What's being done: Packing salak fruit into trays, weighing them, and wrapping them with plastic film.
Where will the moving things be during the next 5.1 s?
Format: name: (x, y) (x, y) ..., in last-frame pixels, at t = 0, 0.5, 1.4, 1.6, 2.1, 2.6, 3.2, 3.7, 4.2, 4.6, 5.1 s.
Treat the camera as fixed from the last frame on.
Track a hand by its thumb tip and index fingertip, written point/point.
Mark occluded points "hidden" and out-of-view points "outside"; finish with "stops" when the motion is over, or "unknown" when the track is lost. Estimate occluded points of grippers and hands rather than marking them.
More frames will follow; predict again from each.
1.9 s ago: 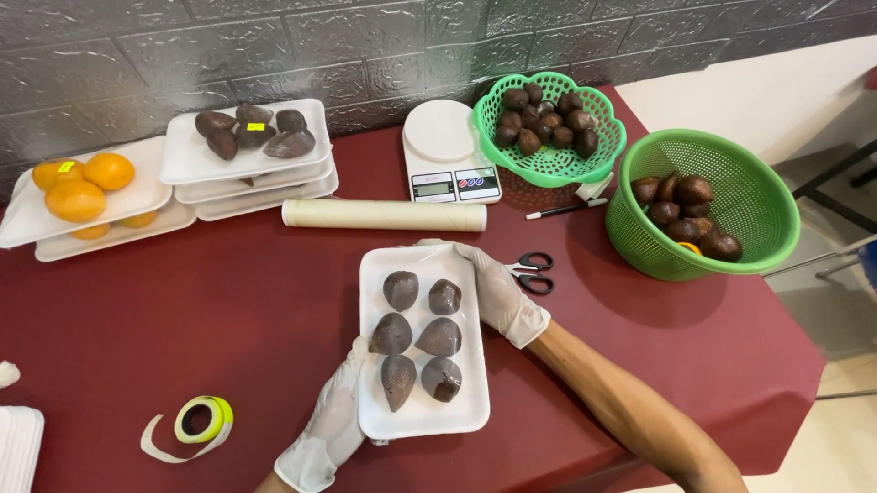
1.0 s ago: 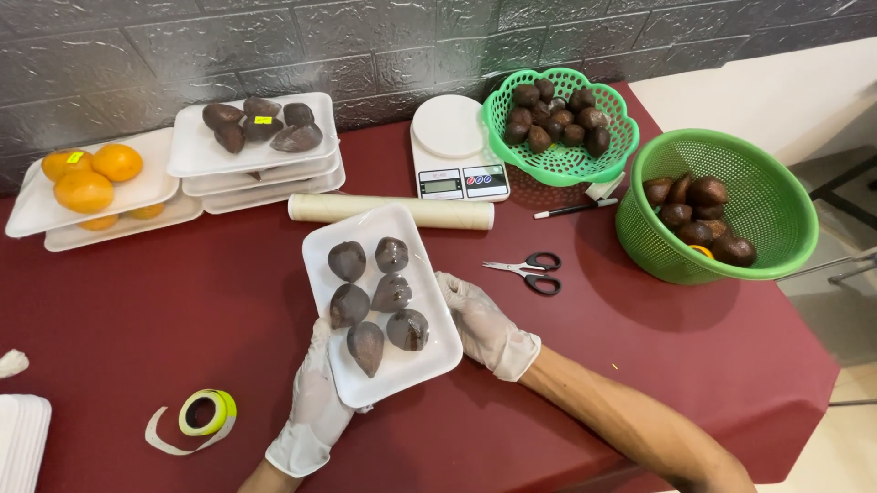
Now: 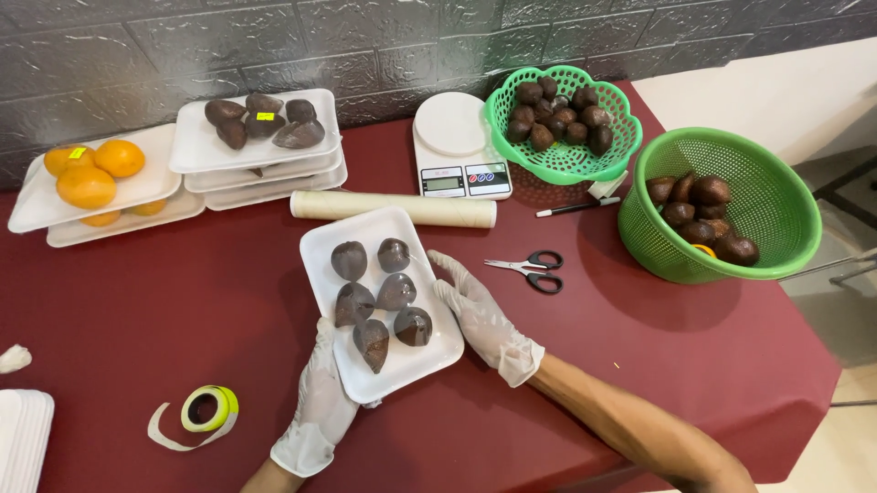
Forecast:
white foam tray of six salak fruits wrapped in plastic film: (381, 304) (395, 311) (427, 365) (428, 366) (424, 369) (420, 362) (424, 369) (426, 382) (428, 385) (423, 317) (418, 314)
left hand: (323, 315)/(366, 307) (344, 318)/(387, 337) (371, 333)/(401, 372) (371, 333)/(404, 367) (364, 336)/(389, 369) (382, 332)/(389, 367) (375, 331)/(387, 365) (378, 341)/(392, 371) (376, 336)/(398, 372) (314, 303)/(355, 278) (321, 301)/(318, 301)
right hand: (425, 278)/(418, 252) (431, 265)/(416, 253) (457, 266)/(457, 275) (462, 266)/(486, 285) (456, 286)/(429, 274) (463, 272)/(443, 280) (455, 272)/(430, 269) (463, 290)/(446, 281) (452, 270)/(419, 284) (478, 232)/(445, 235) (456, 220)/(438, 244)

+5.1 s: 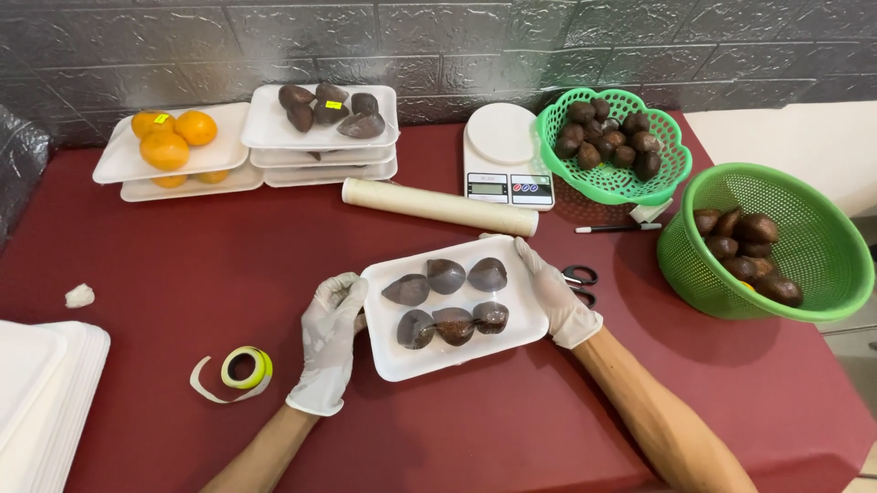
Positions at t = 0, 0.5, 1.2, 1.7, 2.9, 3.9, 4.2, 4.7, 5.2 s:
white foam tray of six salak fruits wrapped in plastic film: (454, 307) (451, 307) (445, 303) (444, 303) (445, 306) (417, 260) (412, 258) (422, 260) (443, 259)
left hand: (364, 282)/(361, 282) (356, 273)/(360, 273) (349, 266)/(360, 258) (369, 281)/(370, 271) (371, 269)/(393, 262) (331, 279)/(344, 259) (334, 281)/(345, 257) (348, 296)/(363, 258) (393, 314)/(394, 292)
right hand: (502, 222)/(481, 243) (504, 225)/(480, 244) (505, 229)/(482, 245) (503, 232)/(480, 250) (503, 226)/(471, 249) (436, 303)/(439, 292) (442, 296)/(442, 283) (462, 290)/(474, 304) (488, 271)/(457, 271)

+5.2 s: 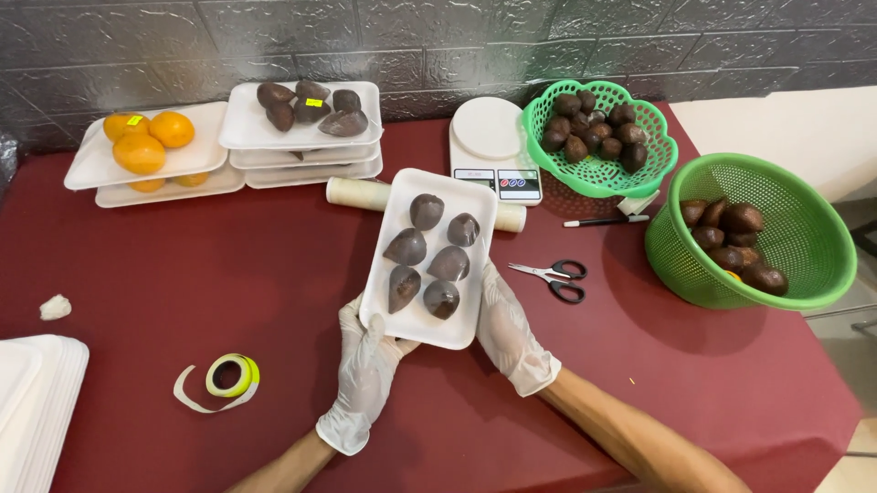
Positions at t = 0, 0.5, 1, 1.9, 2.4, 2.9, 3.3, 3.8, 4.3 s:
white foam tray of six salak fruits wrapped in plastic film: (428, 257) (408, 302) (408, 309) (403, 305) (419, 313) (384, 287) (376, 278) (412, 282) (371, 249)
left hand: (378, 315)/(379, 292) (346, 285)/(374, 258) (351, 290)/(381, 267) (336, 297)/(368, 279) (332, 299)/(367, 284) (312, 295)/(352, 281) (320, 287)/(352, 271) (323, 263)/(367, 258) (284, 261)/(320, 242)
right hand: (473, 268)/(442, 269) (453, 274)/(434, 265) (452, 281)/(434, 278) (439, 255)/(426, 241) (469, 252)/(442, 242) (465, 256)/(425, 258) (467, 261)/(423, 262) (483, 231)/(459, 243) (461, 271)/(451, 260)

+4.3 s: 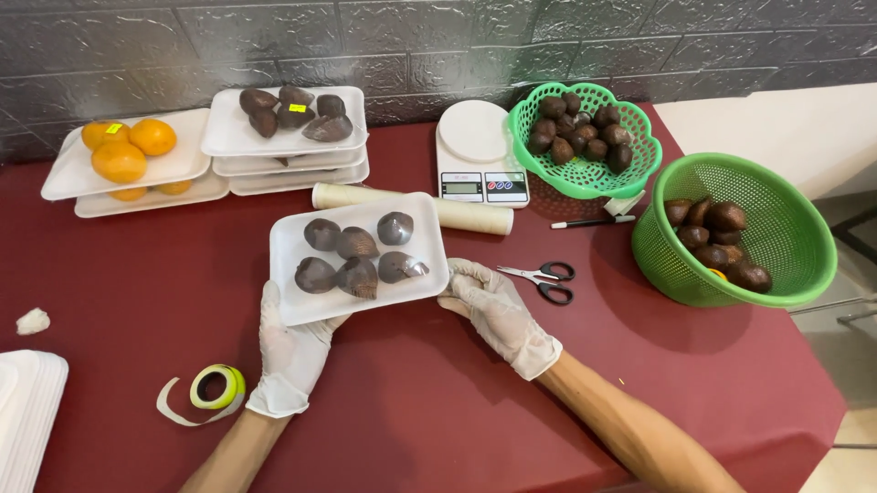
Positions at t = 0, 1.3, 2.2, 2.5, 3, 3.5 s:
white foam tray of six salak fruits wrapped in plastic film: (359, 257) (396, 277) (405, 283) (400, 281) (404, 284) (393, 284)
left hand: (269, 271)/(307, 251) (308, 298)/(352, 261) (328, 296)/(335, 276) (322, 299)/(328, 277) (326, 296)/(323, 278) (327, 284)/(313, 274)
right hand: (450, 277)/(440, 266) (491, 238)/(456, 222) (477, 247)/(461, 251) (478, 248)/(460, 248) (482, 250)/(464, 252) (462, 245)/(446, 258)

